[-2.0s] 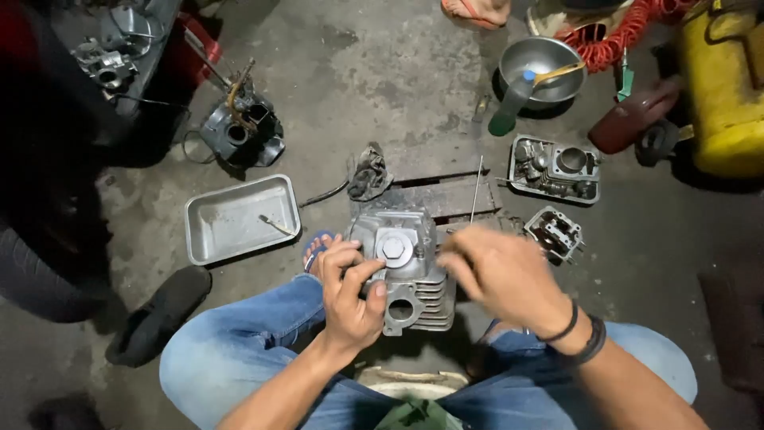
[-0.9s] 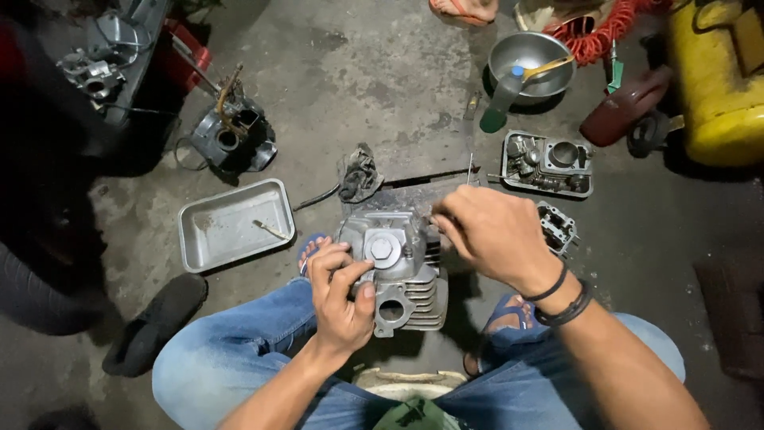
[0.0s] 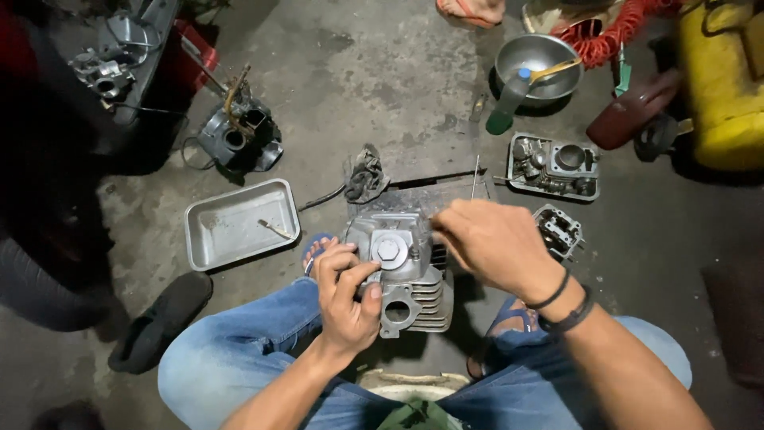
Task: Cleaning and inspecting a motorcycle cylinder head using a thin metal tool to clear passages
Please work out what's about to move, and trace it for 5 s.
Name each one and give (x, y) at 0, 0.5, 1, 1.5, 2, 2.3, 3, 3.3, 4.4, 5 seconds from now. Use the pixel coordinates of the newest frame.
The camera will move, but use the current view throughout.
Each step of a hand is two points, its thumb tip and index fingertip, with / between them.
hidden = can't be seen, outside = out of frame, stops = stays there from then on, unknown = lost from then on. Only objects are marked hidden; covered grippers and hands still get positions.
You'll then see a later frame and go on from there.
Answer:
finned aluminium cylinder head: (400, 270) (401, 270) (401, 270) (397, 264) (396, 260) stops
small dark scraping piece: (429, 225) (417, 237) (414, 237) (419, 251) (425, 247) (426, 243) (412, 251) (431, 235) (449, 233) (444, 232)
left hand: (379, 286)/(381, 261) (382, 284)/(383, 260) (382, 285)/(385, 260) (380, 272)/(383, 251) (370, 261)/(376, 239) (371, 254)/(376, 238) (374, 256)/(376, 239) (372, 255)/(374, 238) (372, 271)/(373, 251) (370, 270)/(372, 250)
right hand: (436, 229)/(444, 228) (425, 242)/(429, 237) (420, 242)/(426, 234) (429, 254)/(433, 246) (436, 249)/(446, 245) (436, 251)/(449, 240) (430, 255)/(439, 247) (439, 249)/(450, 239) (461, 237)/(466, 235) (458, 240)/(455, 233)

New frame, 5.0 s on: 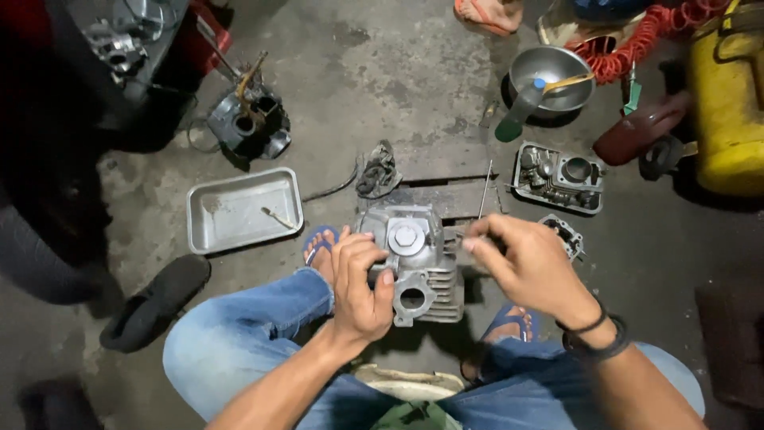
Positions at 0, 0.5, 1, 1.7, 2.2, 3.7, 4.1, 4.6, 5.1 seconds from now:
finned aluminium cylinder head: (411, 262) (411, 256) (411, 248) (411, 232) (415, 231) (404, 242) (402, 252) (411, 258) (409, 257)
small dark scraping piece: (461, 239) (459, 265) (446, 259) (497, 216) (490, 226) (459, 282) (437, 298) (436, 305) (431, 301)
left hand: (389, 271)/(390, 251) (392, 262)/(389, 243) (390, 235)/(391, 224) (388, 207)/(383, 201) (395, 206)/(384, 185) (379, 187)/(361, 216) (391, 177)/(367, 196) (417, 192)/(393, 207) (419, 194)/(397, 204)
right hand: (475, 248)/(471, 241) (472, 268)/(479, 264) (459, 264)/(468, 271) (509, 219)/(514, 210) (505, 230)/(508, 218) (468, 293)/(468, 284) (447, 308)/(444, 296) (446, 312)/(444, 301) (444, 306)/(434, 301)

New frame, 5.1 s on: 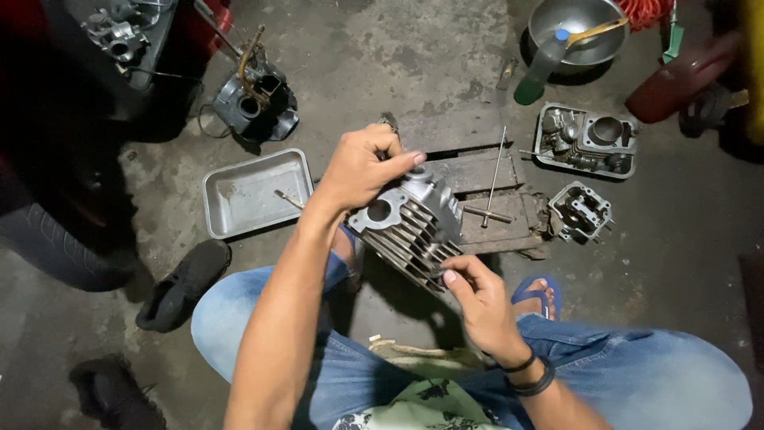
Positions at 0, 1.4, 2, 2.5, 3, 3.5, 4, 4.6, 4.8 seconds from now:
finned aluminium cylinder head: (408, 227) (389, 226) (380, 223) (388, 212) (393, 215) (392, 204) stops
small dark scraping piece: (437, 271) (429, 253) (427, 241) (443, 223) (433, 209) (422, 178) (412, 190) (431, 166) (426, 174)
left hand: (416, 159)/(393, 171) (363, 174)/(363, 158) (351, 186)/(355, 151) (386, 190)/(360, 146) (400, 178)/(373, 152) (378, 146)/(364, 154) (381, 148)/(367, 155) stops
right hand: (451, 276)/(441, 270) (444, 262)/(438, 251) (441, 251)/(436, 241) (454, 231)/(452, 224) (445, 218)/(448, 209) (435, 184)/(433, 175) (422, 190)/(425, 187) (443, 171)/(443, 171) (437, 183)/(438, 176)

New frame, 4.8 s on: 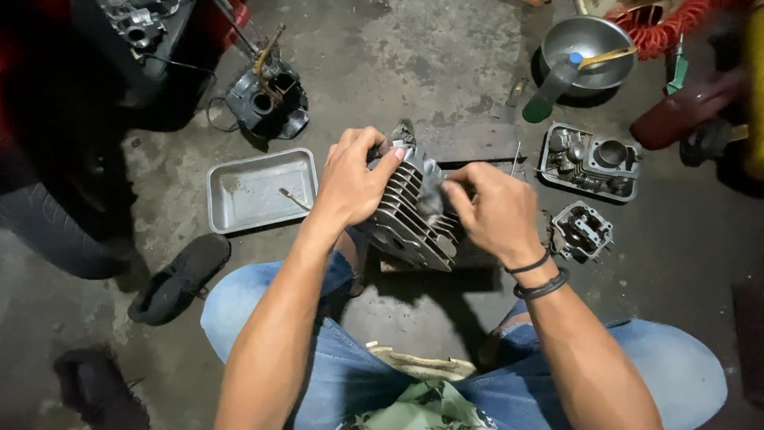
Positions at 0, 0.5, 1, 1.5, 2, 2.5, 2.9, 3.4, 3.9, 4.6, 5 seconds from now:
small dark scraping piece: (441, 180) (445, 179) (441, 187) (433, 188) (434, 189) (448, 179) (431, 198) (438, 192) (435, 195) (443, 189) (450, 190)
right hand: (451, 189)/(452, 183) (455, 186)/(461, 184) (451, 190)/(453, 185) (442, 194)/(446, 188) (440, 194)/(447, 192) (458, 183)/(464, 184) (437, 201)/(443, 196) (449, 197)/(447, 190) (444, 196)/(444, 192) (451, 193)/(455, 189) (458, 195)/(463, 194)

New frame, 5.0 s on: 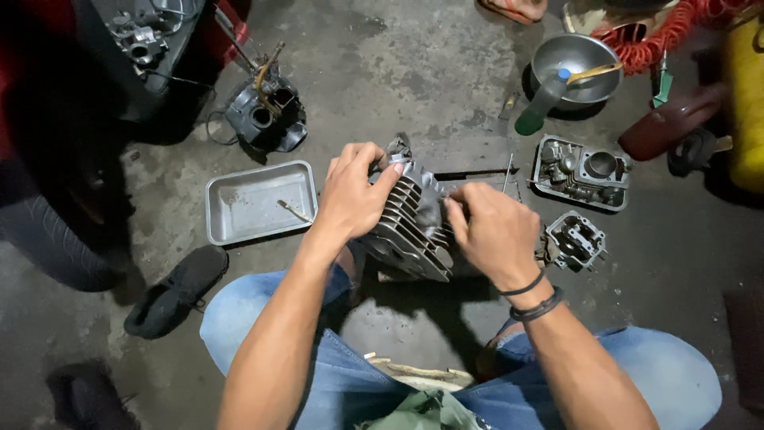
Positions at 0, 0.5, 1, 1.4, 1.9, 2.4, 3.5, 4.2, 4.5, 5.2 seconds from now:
small dark scraping piece: (445, 198) (442, 197) (440, 199) (441, 193) (441, 205) (442, 204) (415, 231) (428, 239) (429, 242) (440, 249)
right hand: (453, 203)/(457, 203) (450, 199)/(455, 200) (446, 202)/(452, 196) (446, 201)/(453, 195) (440, 212)/(444, 204) (450, 208)/(451, 203) (425, 234)/(423, 227) (436, 251)/(434, 248) (451, 267)/(431, 247) (449, 258)/(453, 251)

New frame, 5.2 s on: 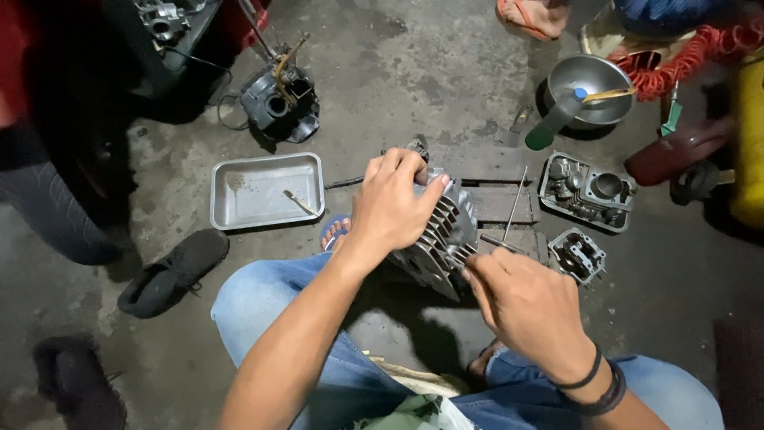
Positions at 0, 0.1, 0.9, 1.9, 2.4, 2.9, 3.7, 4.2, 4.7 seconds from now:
small dark scraping piece: (463, 262) (456, 253) (452, 256) (459, 267) (455, 276) (459, 276) (461, 274) (460, 265) (458, 261)
left hand: (440, 182)/(420, 178) (444, 184)/(422, 180) (446, 188)/(425, 184) (446, 189)/(428, 185) (448, 190)/(429, 187) (448, 193)/(429, 188) stops
right hand: (472, 270)/(476, 264) (467, 270)/(469, 261) (463, 263)/(471, 267) (476, 280)/(482, 278) (478, 284)/(482, 283) (481, 288)/(483, 284) (474, 278)/(480, 277) (470, 275)/(470, 262) (469, 271)/(467, 260)

